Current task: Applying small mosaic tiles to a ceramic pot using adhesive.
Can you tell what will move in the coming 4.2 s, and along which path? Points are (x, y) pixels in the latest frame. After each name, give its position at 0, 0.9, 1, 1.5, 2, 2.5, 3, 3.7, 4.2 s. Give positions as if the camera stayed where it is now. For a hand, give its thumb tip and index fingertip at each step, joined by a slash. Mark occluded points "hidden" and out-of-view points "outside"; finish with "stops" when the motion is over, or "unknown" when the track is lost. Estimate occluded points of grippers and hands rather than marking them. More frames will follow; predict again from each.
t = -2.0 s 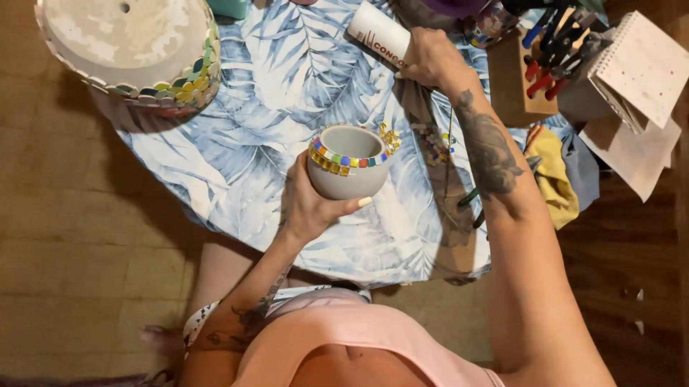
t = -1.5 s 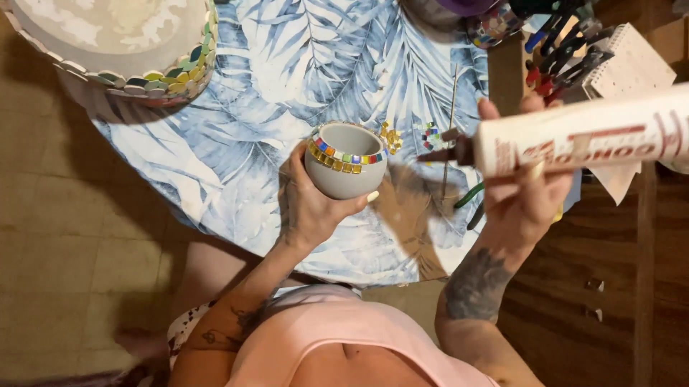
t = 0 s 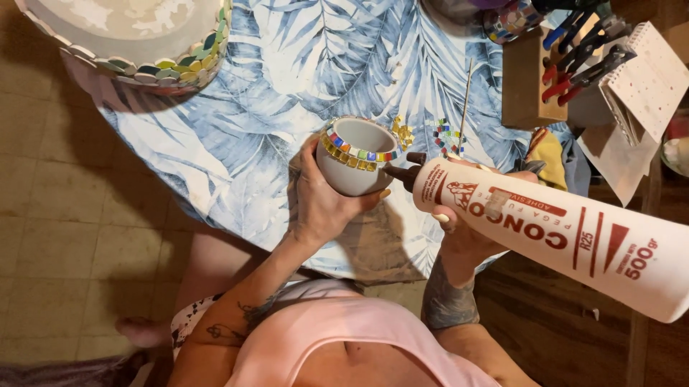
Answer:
white glue bottle with brown nozzle: (544, 229) (549, 214) (540, 214) (557, 174) (416, 45) (440, 46) stops
left hand: (384, 192)/(316, 134) (380, 194)/(316, 134) (383, 194)/(320, 134) (391, 191)/(329, 133) (384, 191)/(329, 134) (389, 197)/(328, 136) (383, 194)/(326, 134) (386, 187)/(334, 132) (377, 196)/(323, 134)
right hand: (422, 218)/(522, 166) (438, 191)/(544, 176) (436, 188)/(525, 173) (457, 167)/(540, 156) (425, 72)/(453, 42) (418, 156)/(420, 150) (417, 156)/(421, 140) (503, 278)/(602, 252) (400, 136)/(409, 132)

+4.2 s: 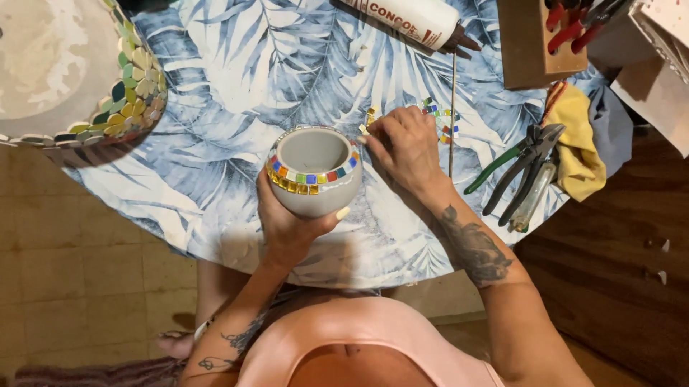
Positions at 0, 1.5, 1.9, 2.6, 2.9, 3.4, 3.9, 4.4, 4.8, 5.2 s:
right hand: (365, 137)/(374, 131) (329, 196)/(334, 185) (330, 195)/(336, 188) (333, 197)/(336, 196) (331, 196)/(338, 196) (332, 194)/(335, 198) (331, 193)/(336, 196) stops

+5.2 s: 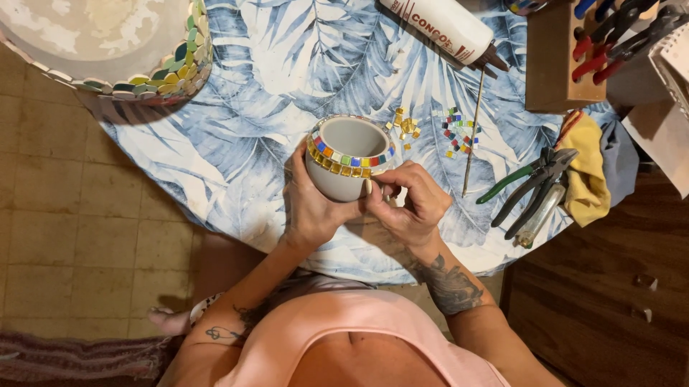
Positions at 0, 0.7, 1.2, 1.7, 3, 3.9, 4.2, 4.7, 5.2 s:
small gold mosaic tile: hidden hidden hidden hidden hidden (429, 140) (413, 174) (397, 178) (372, 180)
right hand: (368, 178)/(379, 177) (368, 177)/(379, 174) (373, 187)/(374, 185) (371, 184)/(380, 177) (393, 124)/(397, 117) (439, 144)/(428, 129) (416, 173)/(416, 168) (395, 182)/(409, 172) (379, 181)/(384, 174)

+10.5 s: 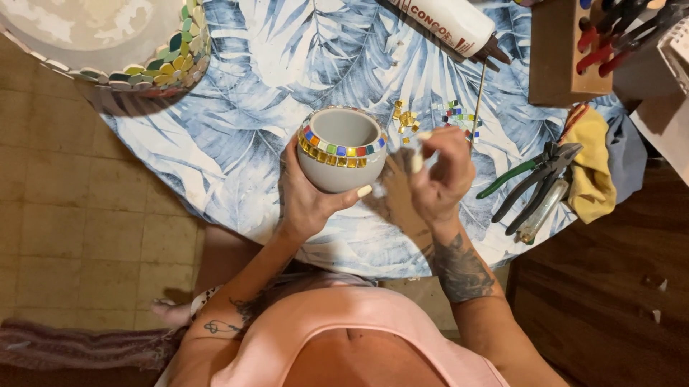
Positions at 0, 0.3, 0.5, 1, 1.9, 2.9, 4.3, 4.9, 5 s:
small gold mosaic tile: (352, 163) (334, 161) (336, 163) stops
small gold mosaic tile: (362, 162) (345, 160) (347, 163) stops
small gold mosaic tile: hidden hidden hidden (395, 94) (357, 161) stops
right hand: (413, 155)/(418, 141) (435, 113)/(438, 100) (411, 113)/(411, 103) (397, 94)/(402, 93) (360, 163)/(363, 156) (363, 165)/(372, 157) stops

